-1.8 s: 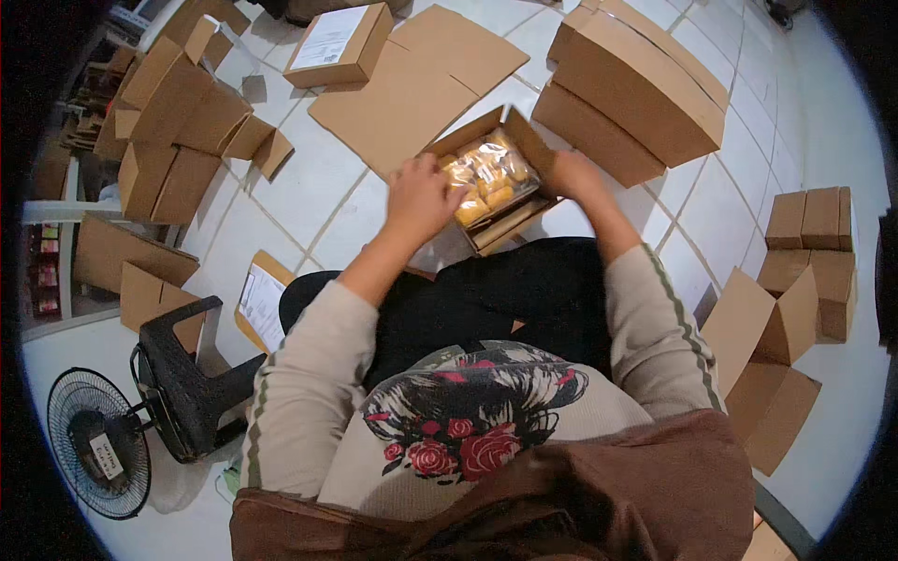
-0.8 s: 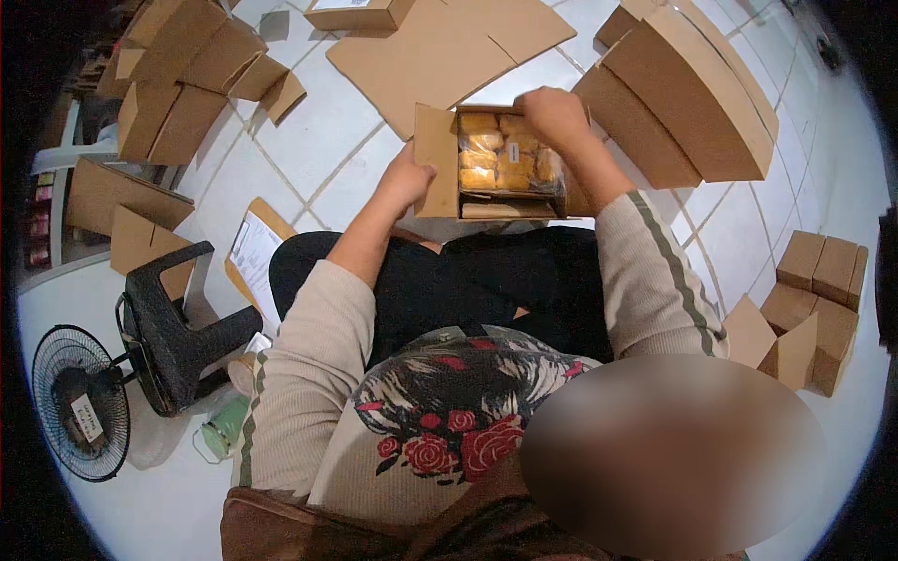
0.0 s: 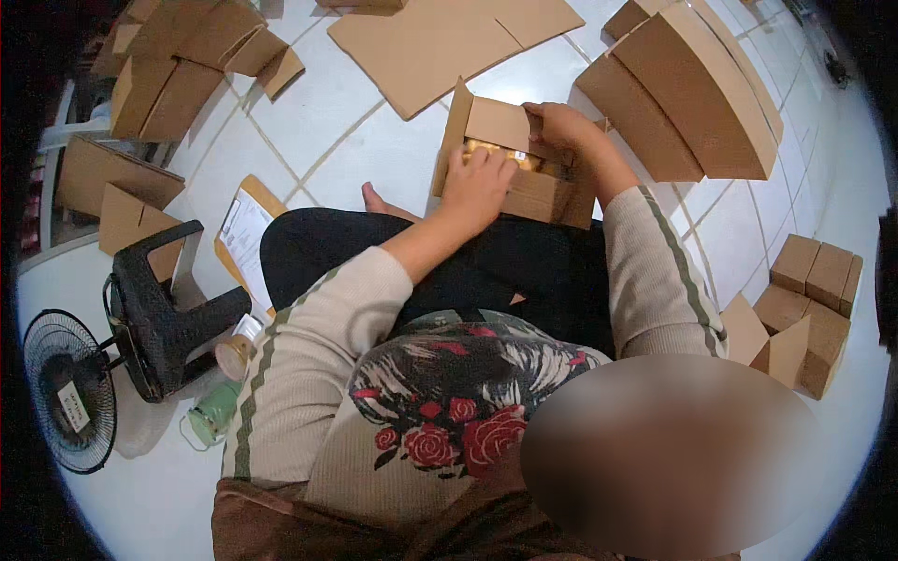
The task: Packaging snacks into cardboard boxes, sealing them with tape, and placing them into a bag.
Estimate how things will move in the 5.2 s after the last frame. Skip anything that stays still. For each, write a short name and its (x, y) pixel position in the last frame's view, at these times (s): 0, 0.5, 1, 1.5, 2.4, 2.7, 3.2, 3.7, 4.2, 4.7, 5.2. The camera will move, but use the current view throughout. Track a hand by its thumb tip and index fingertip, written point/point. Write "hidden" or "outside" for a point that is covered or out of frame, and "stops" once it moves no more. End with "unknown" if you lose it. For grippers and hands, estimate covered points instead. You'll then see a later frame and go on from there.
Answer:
small cardboard snack box: (514, 163) (517, 161) (518, 157) (512, 151) (514, 151) (509, 148) (505, 143) (497, 131) (488, 157) stops
left hand: (504, 192)/(510, 168) (532, 216)/(535, 156) (534, 211)/(538, 150) (521, 168)/(528, 143) (480, 121)/(475, 98) (481, 170)/(496, 143) (469, 182)/(511, 128) (515, 180)/(504, 135) (488, 197)/(503, 179) (457, 136)/(439, 120) (474, 153)/(455, 120)
right hand: (536, 136)/(524, 103) (538, 147)/(528, 112) (597, 159)/(599, 117) (540, 158)/(557, 105) (536, 137)/(576, 114) (537, 139)/(539, 95) (529, 140)/(529, 97) (495, 95)/(520, 79) (490, 112)/(498, 79) (516, 160)/(531, 138) (515, 158)/(544, 131)

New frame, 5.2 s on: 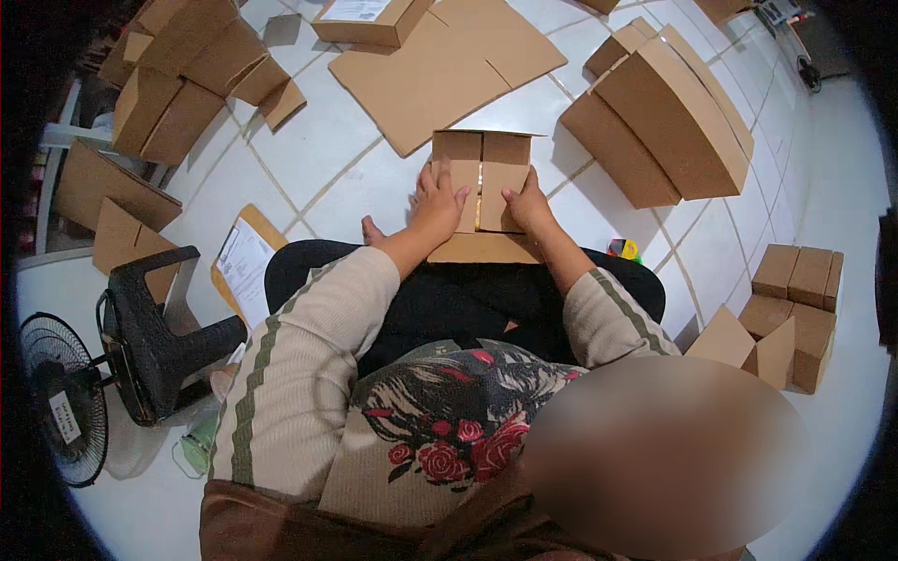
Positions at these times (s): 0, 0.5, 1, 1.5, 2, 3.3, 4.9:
green and orange tape dispenser: (624, 250) (624, 250) (624, 250) (624, 250) (624, 250) (519, 169) (497, 170)
left hand: (465, 189)/(448, 157) (488, 208)/(498, 179) (490, 215)/(486, 196) (493, 220)/(492, 202) (495, 212)/(506, 185) (493, 178)/(489, 163) (447, 146)/(441, 133)
right hand: (504, 192)/(530, 166) (504, 192)/(532, 168) (511, 167)/(508, 145) (506, 185)/(505, 161) (631, 247)/(630, 212) (524, 185)/(534, 145) (508, 175)/(484, 151)

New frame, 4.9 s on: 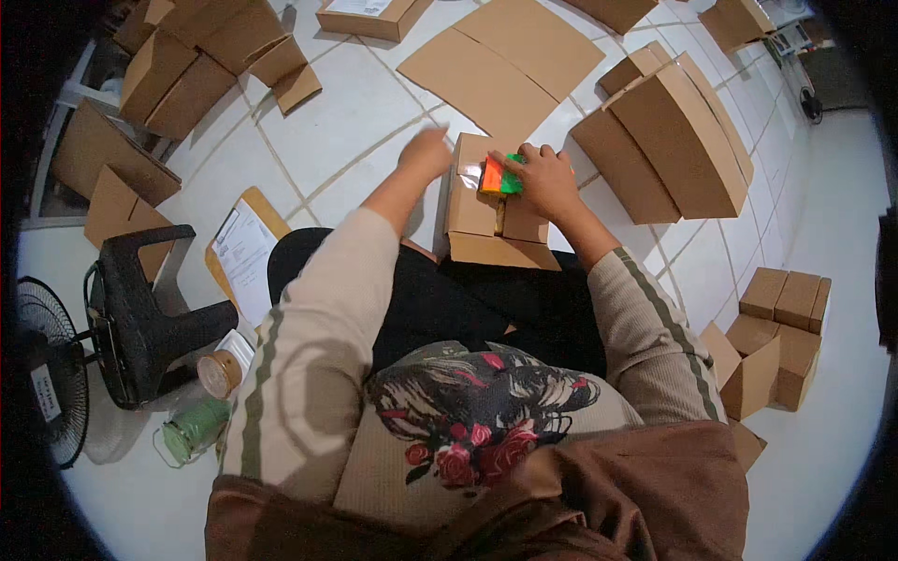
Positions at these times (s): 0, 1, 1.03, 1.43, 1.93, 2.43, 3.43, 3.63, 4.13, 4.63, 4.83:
small cardboard snack box: (497, 199) (502, 224) (502, 223) (500, 222) (494, 219) (494, 205) (497, 207) (496, 206) stops
green and orange tape dispenser: (504, 177) (570, 206) (579, 205) (574, 212) (561, 208) (610, 234) stops
left hand: (452, 149)/(447, 136) (508, 174)/(504, 170) (508, 174)/(505, 170) (521, 185)/(507, 158) (517, 185)/(503, 162) (520, 172)/(518, 148) (523, 185)/(540, 164) stops
right hand: (513, 182)/(492, 157) (598, 216)/(559, 193) (600, 217)/(563, 194) (593, 223)/(561, 199) (573, 212)/(540, 198) (587, 234)/(576, 199) (544, 196)/(532, 188) (543, 191)/(534, 193) (522, 213)/(519, 217) (533, 203)/(533, 203) (539, 202)/(538, 198)

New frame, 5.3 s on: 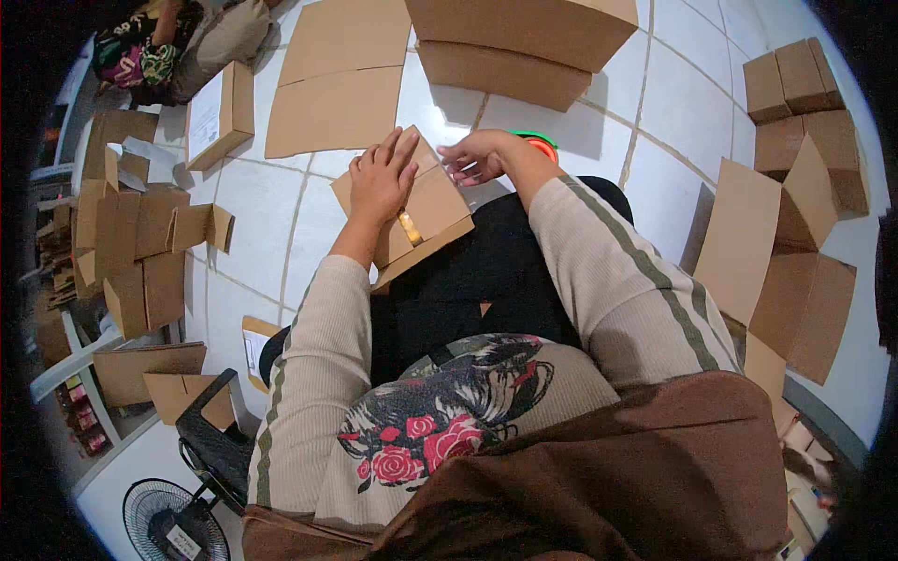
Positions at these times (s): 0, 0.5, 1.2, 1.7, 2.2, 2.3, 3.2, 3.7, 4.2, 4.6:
small cardboard snack box: (404, 205) (386, 220) (424, 192) (404, 189) (406, 170) (407, 170) (407, 168) (402, 173) stops
green and orange tape dispenser: (535, 146) (535, 146) (535, 146) (535, 146) (535, 146) (535, 146) (464, 96) (420, 139) (394, 156) (400, 153)
left hand: (414, 166)/(413, 136) (420, 179)/(408, 138) (418, 172)/(403, 135) (401, 260)/(385, 207) (384, 196)/(366, 190) (384, 195)/(365, 187) (420, 214)/(415, 183) (391, 165)/(396, 163) (368, 159)/(372, 156) (350, 180)/(353, 178)
right hand: (436, 144)/(447, 162) (437, 166)/(449, 174) (482, 161)/(473, 153) (443, 186)/(456, 171) (436, 163)/(445, 124) (435, 162)/(439, 116) (490, 105)/(478, 70) (439, 148)/(424, 107) (441, 151)/(399, 119) (437, 153)/(385, 139)

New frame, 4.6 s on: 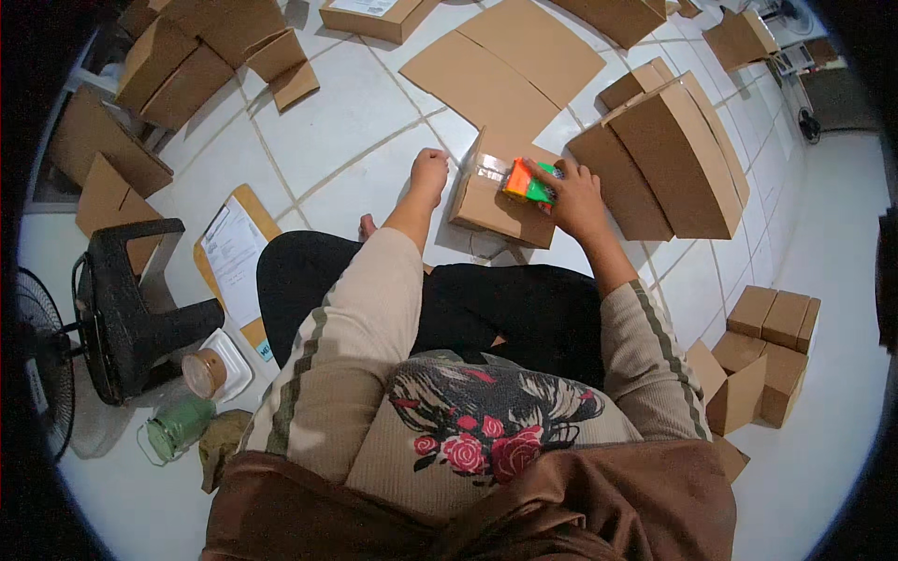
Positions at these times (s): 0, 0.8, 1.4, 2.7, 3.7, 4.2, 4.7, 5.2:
green and orange tape dispenser: (533, 182) (521, 183) (568, 205) (581, 220) (605, 256) stops
olive green waist bag: (222, 443) (222, 443) (222, 443) (222, 443) (222, 443) (222, 443) (234, 454) (253, 461)
left hand: (446, 156)/(447, 156) (499, 210)/(491, 138) (521, 238)/(534, 179) (526, 239)/(539, 187) (526, 192)/(518, 158) (279, 269)/(217, 245) (256, 455)/(237, 441) (237, 465)/(228, 457)
right hand: (546, 202)/(527, 161) (529, 198)/(519, 167) (577, 221)/(562, 190) (575, 230)/(564, 203) (544, 176)/(548, 162) (622, 191)/(625, 173) (724, 324)/(701, 297) (378, 518)/(315, 470)

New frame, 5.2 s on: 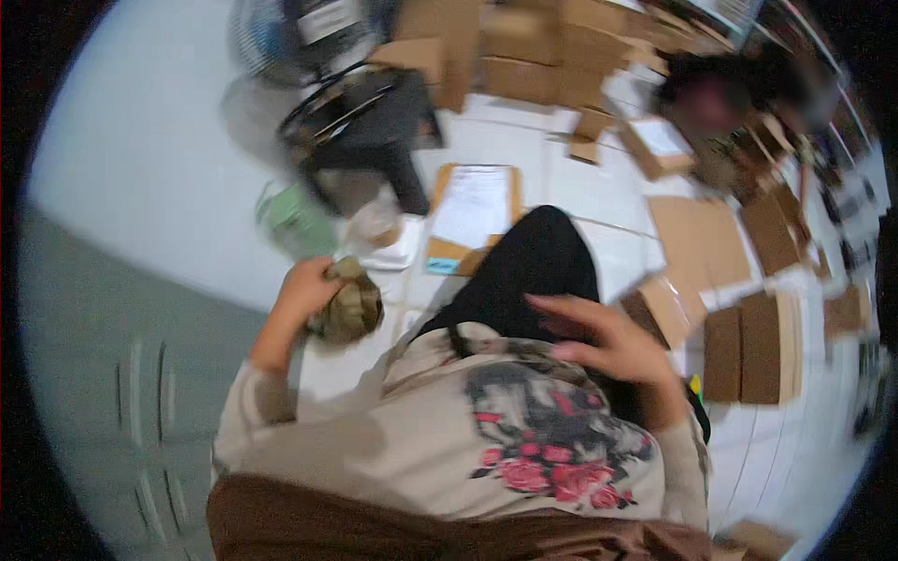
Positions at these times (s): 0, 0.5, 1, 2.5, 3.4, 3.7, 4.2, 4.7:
olive green waist bag: (345, 302) (692, 364) (648, 384) (623, 362) (672, 367) stops
black zippered wallet: hidden hidden hidden (619, 364) (629, 334) (610, 350) (591, 274) (588, 266)
left hand: (349, 282)/(344, 271) (492, 187)/(492, 174) (535, 337)/(560, 313) (569, 356)/(577, 349) (598, 381)/(650, 294) (573, 387)/(637, 309) (587, 274)/(593, 271) (565, 280)/(575, 230)
right hand: (558, 362)/(545, 295) (680, 396)/(692, 378) (579, 365)/(584, 348) (648, 381)/(653, 372) (672, 355)/(679, 316) (655, 326)/(649, 319) (573, 355)/(577, 346) (622, 285)/(624, 274)

